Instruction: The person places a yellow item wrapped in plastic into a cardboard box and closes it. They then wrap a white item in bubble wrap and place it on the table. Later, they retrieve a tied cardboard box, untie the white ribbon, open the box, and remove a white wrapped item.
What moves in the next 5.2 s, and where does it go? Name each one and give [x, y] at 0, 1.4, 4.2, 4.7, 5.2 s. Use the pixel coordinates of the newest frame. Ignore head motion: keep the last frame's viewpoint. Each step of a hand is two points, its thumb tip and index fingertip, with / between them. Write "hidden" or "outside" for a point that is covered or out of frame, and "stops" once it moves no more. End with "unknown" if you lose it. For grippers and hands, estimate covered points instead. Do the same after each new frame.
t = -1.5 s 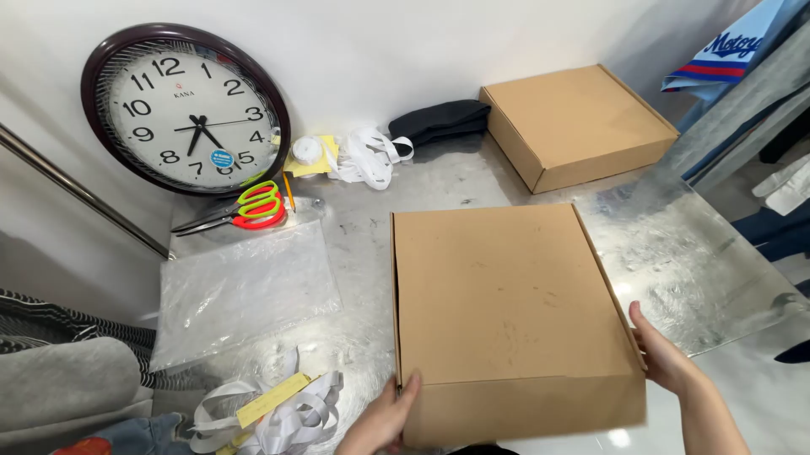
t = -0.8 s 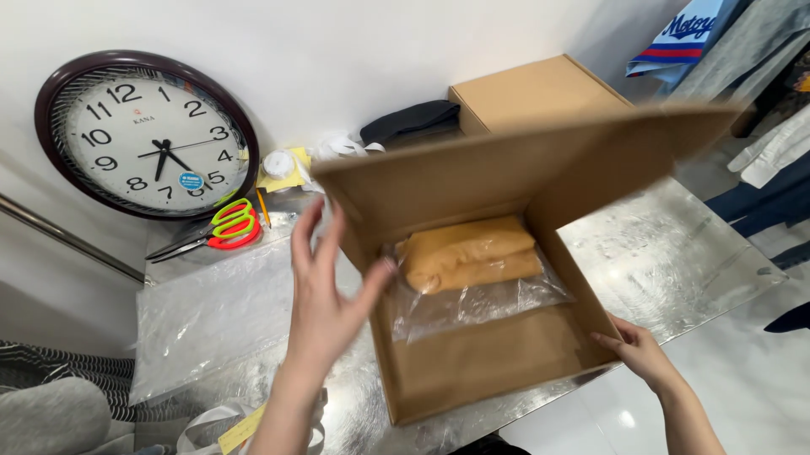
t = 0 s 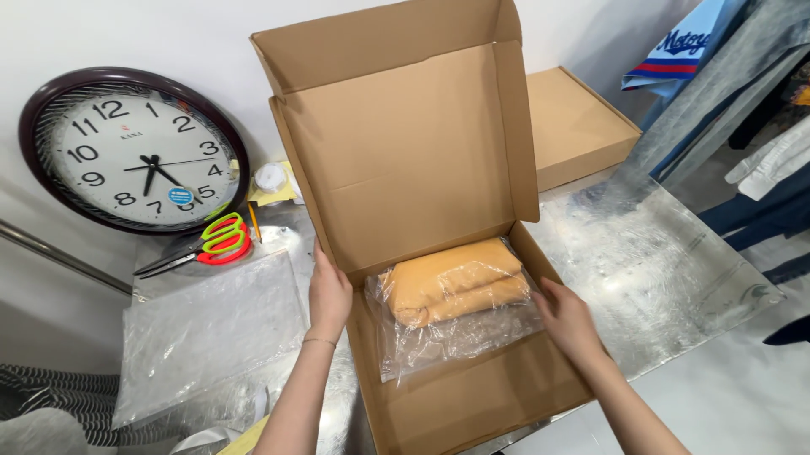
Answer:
brown cardboard box with scuffed lid: [437, 253] [432, 250] [510, 351] [473, 289] [469, 298]
folded yellow cloth with red tag: [456, 283] [631, 254] [648, 275] stops
clear plastic zip bag: [456, 316] [620, 278] [679, 305] stops
left hand: [334, 275]/[314, 238] [331, 279]/[304, 245] [342, 434]/[332, 400] [333, 342]/[307, 304] [327, 327]/[328, 299]
right hand: [534, 293]/[541, 279] [653, 285]/[649, 288] [711, 303]/[693, 290] [641, 227]/[643, 204] [639, 211]/[618, 207]

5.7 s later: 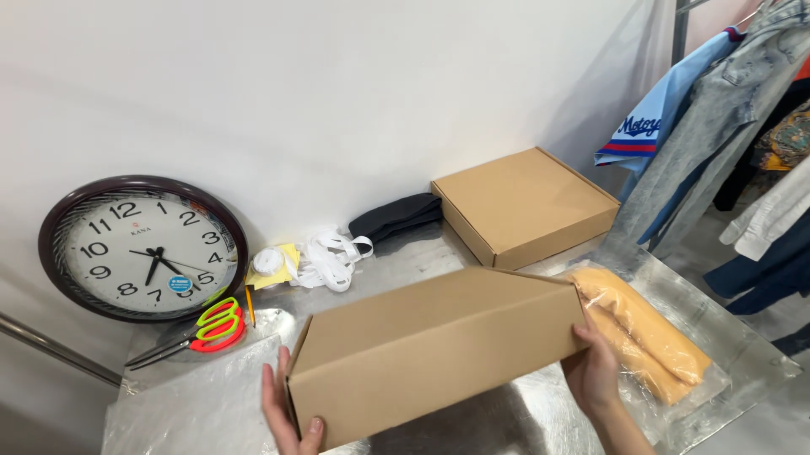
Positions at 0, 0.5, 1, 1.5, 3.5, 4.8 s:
brown cardboard box with scuffed lid: [437, 351] [428, 352] [490, 205] [534, 178] [523, 180] [523, 180]
folded yellow cloth with red tag: [639, 331] [639, 331] [639, 331] [639, 331] [432, 270] [404, 283]
clear plastic zip bag: [639, 351] [639, 351] [639, 351] [639, 351] [424, 278] [399, 269]
left hand: [319, 419]/[266, 366] [346, 434]/[336, 427] [422, 303]/[400, 287] [488, 214]/[466, 213] unknown
right hand: [575, 332]/[567, 296] [543, 359]/[540, 358] [621, 223]/[608, 229] [625, 169]/[617, 181] [462, 308]/[461, 286] [447, 254]/[443, 247]

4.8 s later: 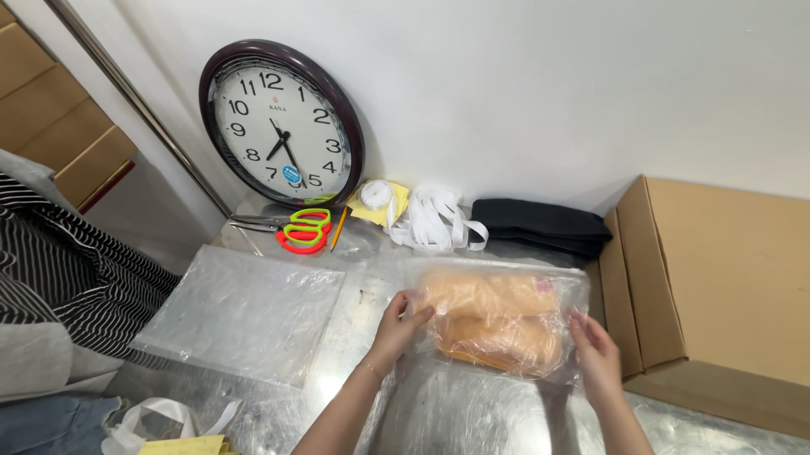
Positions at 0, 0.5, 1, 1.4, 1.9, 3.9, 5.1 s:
folded yellow cloth with red tag: [494, 321] [484, 324] [484, 324] [484, 324] [484, 324] [472, 307] outside
clear plastic zip bag: [494, 322] [476, 394] [477, 384] [471, 383] [475, 385] [505, 372] [412, 372]
left hand: [430, 309]/[420, 301] outside outside outside outside unknown
right hand: [572, 326]/[573, 310] outside outside outside outside [451, 286]/[498, 305] outside

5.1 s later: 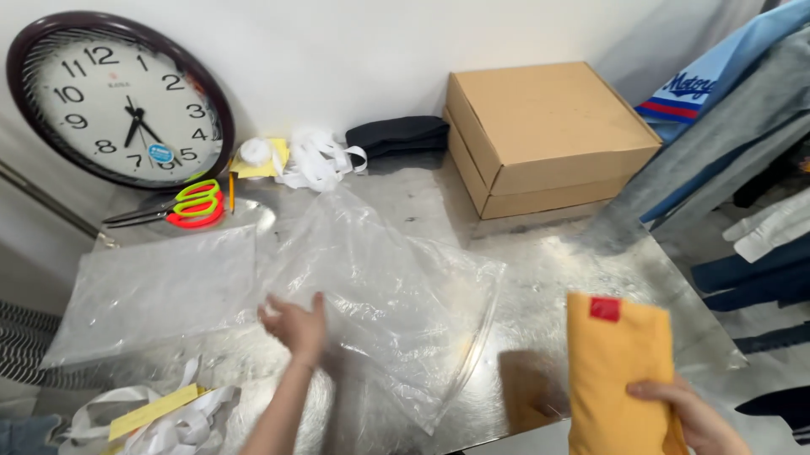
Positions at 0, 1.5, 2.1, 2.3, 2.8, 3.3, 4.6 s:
folded yellow cloth with red tag: [620, 377] [411, 166] [411, 154] stops
clear plastic zip bag: [380, 303] [380, 303] [380, 303] [380, 303] [380, 303] [420, 313] [427, 367]
left hand: [325, 294]/[280, 302] [378, 195]/[357, 199] [386, 177]/[362, 169] [382, 221]/[371, 205] [370, 365]/[362, 341] [365, 388]/[364, 383] [298, 292]/[299, 302]
right hand: [626, 391]/[614, 377] [432, 150]/[423, 152] [442, 172]/[440, 179] [470, 233]/[467, 232] [502, 305]/[511, 320] [507, 355]/[515, 370] [492, 266]/[507, 273]

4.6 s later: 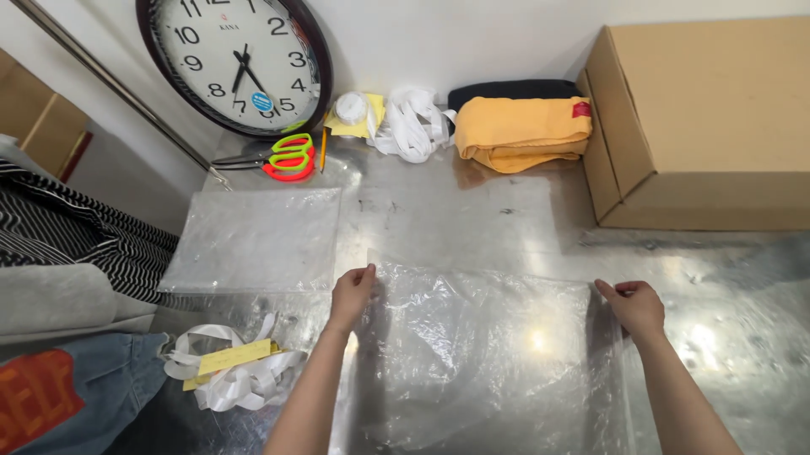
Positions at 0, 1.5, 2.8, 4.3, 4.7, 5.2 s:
clear plastic zip bag: [491, 360] [513, 348] [509, 345] [603, 411] [580, 402] [566, 365]
left hand: [372, 267]/[372, 275] [428, 367]/[415, 329] outside outside [449, 408]/[453, 414] [467, 409]/[487, 414]
right hand: [599, 280]/[617, 291] [556, 380]/[571, 338] outside [767, 450]/outside [691, 337]/[652, 327] [659, 318]/[639, 313]

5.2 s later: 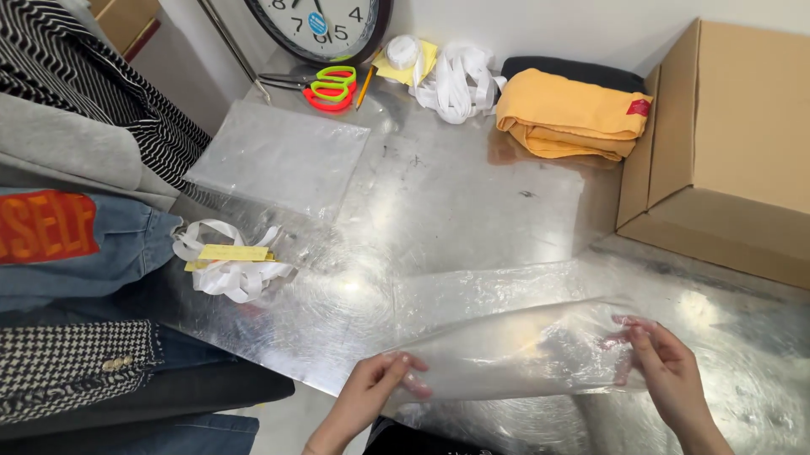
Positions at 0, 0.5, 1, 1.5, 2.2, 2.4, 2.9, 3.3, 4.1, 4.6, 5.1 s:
clear plastic zip bag: [513, 341] [508, 354] [517, 367] [525, 356] [522, 354] [520, 355] [524, 359] [522, 354] [523, 351] [449, 288] [298, 147]
left hand: [408, 355]/[428, 367] [410, 364]/[421, 379] [423, 376]/[420, 393] [425, 338]/[427, 364] [417, 362]/[408, 369] [414, 360]/[405, 358] [516, 387]/[510, 344] [450, 356]/[430, 321] [434, 358]/[404, 329] [356, 263]/[354, 269] [221, 133]/[221, 136]
right hand: [632, 334]/[615, 325] [621, 378]/[601, 394] [610, 398]/[607, 397] [623, 369]/[620, 384] [608, 399]/[626, 410] [615, 398]/[634, 398] [515, 377]/[518, 338] [600, 376]/[622, 340] [611, 361]/[629, 351] [524, 289]/[529, 298] [362, 161]/[370, 167]

